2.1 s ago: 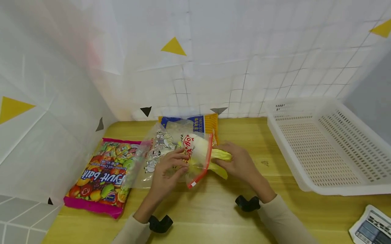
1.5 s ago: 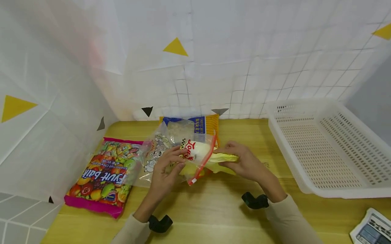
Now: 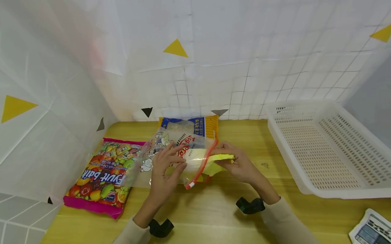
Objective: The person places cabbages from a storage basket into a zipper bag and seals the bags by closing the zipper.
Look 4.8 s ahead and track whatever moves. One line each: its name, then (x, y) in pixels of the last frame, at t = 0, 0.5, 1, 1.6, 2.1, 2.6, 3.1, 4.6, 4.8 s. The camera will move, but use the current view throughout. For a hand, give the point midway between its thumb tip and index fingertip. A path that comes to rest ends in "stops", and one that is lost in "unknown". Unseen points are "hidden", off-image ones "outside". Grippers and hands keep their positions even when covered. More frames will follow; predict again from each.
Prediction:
clear Toy Story zipper bag: (172, 157) (175, 156) (164, 165) (161, 165) (171, 153) (167, 154) (174, 148) (176, 153) (177, 154)
yellow and white baby cabbage: (205, 157) (206, 151) (192, 155) (196, 151) (205, 145) (199, 149) (208, 141) (196, 144) (197, 145)
yellow and white baby cabbage: (193, 171) (191, 171) (186, 173) (185, 171) (184, 165) (182, 166) (183, 158) (181, 162) (180, 163)
right hand: (216, 156) (218, 149) (207, 158) (216, 161) (222, 152) (219, 154) (228, 145) (214, 153) (214, 154)

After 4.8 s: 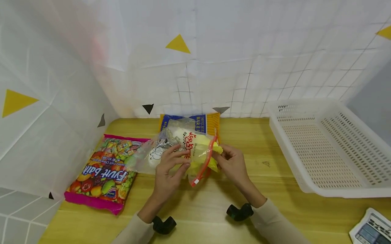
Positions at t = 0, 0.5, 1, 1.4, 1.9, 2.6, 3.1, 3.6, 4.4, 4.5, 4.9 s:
clear Toy Story zipper bag: (177, 152) (180, 145) (176, 148) (179, 156) (170, 155) (171, 154) (172, 154) (171, 153) (198, 168) (203, 171) (209, 177)
yellow and white baby cabbage: (198, 143) (196, 136) (195, 138) (194, 143) (190, 140) (194, 144) (195, 144) (195, 144) (199, 139) (201, 142) (204, 148)
yellow and white baby cabbage: (181, 161) (182, 157) (181, 160) (182, 163) (178, 161) (175, 161) (175, 162) (175, 162) (205, 173) (213, 177) (219, 180)
left hand: (193, 164) (187, 159) (190, 161) (198, 171) (193, 160) (192, 159) (188, 156) (184, 153) (166, 144) stops
right hand: (215, 152) (210, 152) (213, 150) (217, 153) (214, 147) (222, 149) (202, 177) (198, 182) (241, 147) (245, 145) (251, 137)

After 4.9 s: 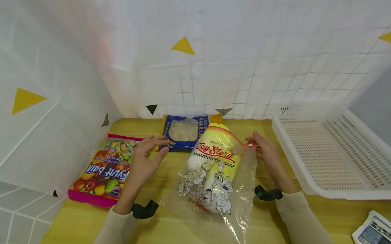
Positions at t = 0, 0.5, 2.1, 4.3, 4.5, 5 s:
clear Toy Story zipper bag: (211, 178) (225, 181) (229, 183) (204, 151) (208, 147) (201, 146)
yellow and white baby cabbage: (206, 148) (215, 151) (215, 157) (190, 152) (194, 149) (187, 148)
yellow and white baby cabbage: (221, 181) (233, 183) (238, 184) (220, 151) (224, 146) (218, 147)
left hand: (171, 146) (173, 147) (204, 147) (164, 129) (163, 129) (155, 126)
right hand: (254, 138) (256, 151) (255, 149) (252, 120) (256, 119) (258, 122)

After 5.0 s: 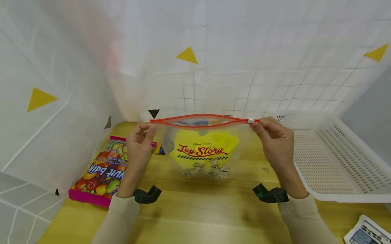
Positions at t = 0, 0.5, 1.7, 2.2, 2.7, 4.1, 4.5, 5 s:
clear Toy Story zipper bag: (203, 148) (199, 153) (202, 158) (199, 158) (203, 158) (207, 158) (216, 157) (217, 157)
yellow and white baby cabbage: (189, 149) (187, 153) (190, 158) (193, 160) (193, 159) (192, 161) (202, 160) (203, 158)
yellow and white baby cabbage: (219, 148) (217, 154) (219, 159) (218, 156) (220, 158) (223, 158) (233, 157) (234, 157)
left hand: (160, 127) (170, 120) (235, 137) (223, 134) (201, 132) (158, 144) (165, 143) (176, 147)
right hand: (256, 126) (249, 130) (238, 139) (245, 135) (251, 132) (260, 132) (269, 132) (267, 132)

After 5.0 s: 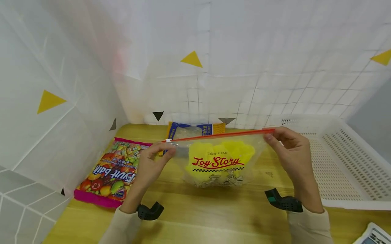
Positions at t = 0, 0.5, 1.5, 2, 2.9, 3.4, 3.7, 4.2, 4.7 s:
clear Toy Story zipper bag: (219, 160) (209, 163) (207, 177) (208, 177) (207, 172) (207, 175) (208, 176) (208, 185) (209, 189)
yellow and white baby cabbage: (205, 161) (191, 164) (193, 178) (193, 178) (191, 164) (191, 163) (192, 165) (195, 170) (198, 171)
yellow and white baby cabbage: (236, 160) (230, 165) (220, 182) (221, 183) (210, 182) (202, 187) (202, 188) (199, 198) (198, 198)
left hand: (178, 149) (163, 141) (172, 180) (173, 198) (168, 160) (161, 149) (166, 152) (173, 159) (176, 159)
right hand: (270, 136) (270, 138) (252, 139) (246, 142) (250, 156) (246, 176) (238, 159) (242, 174) (246, 170)

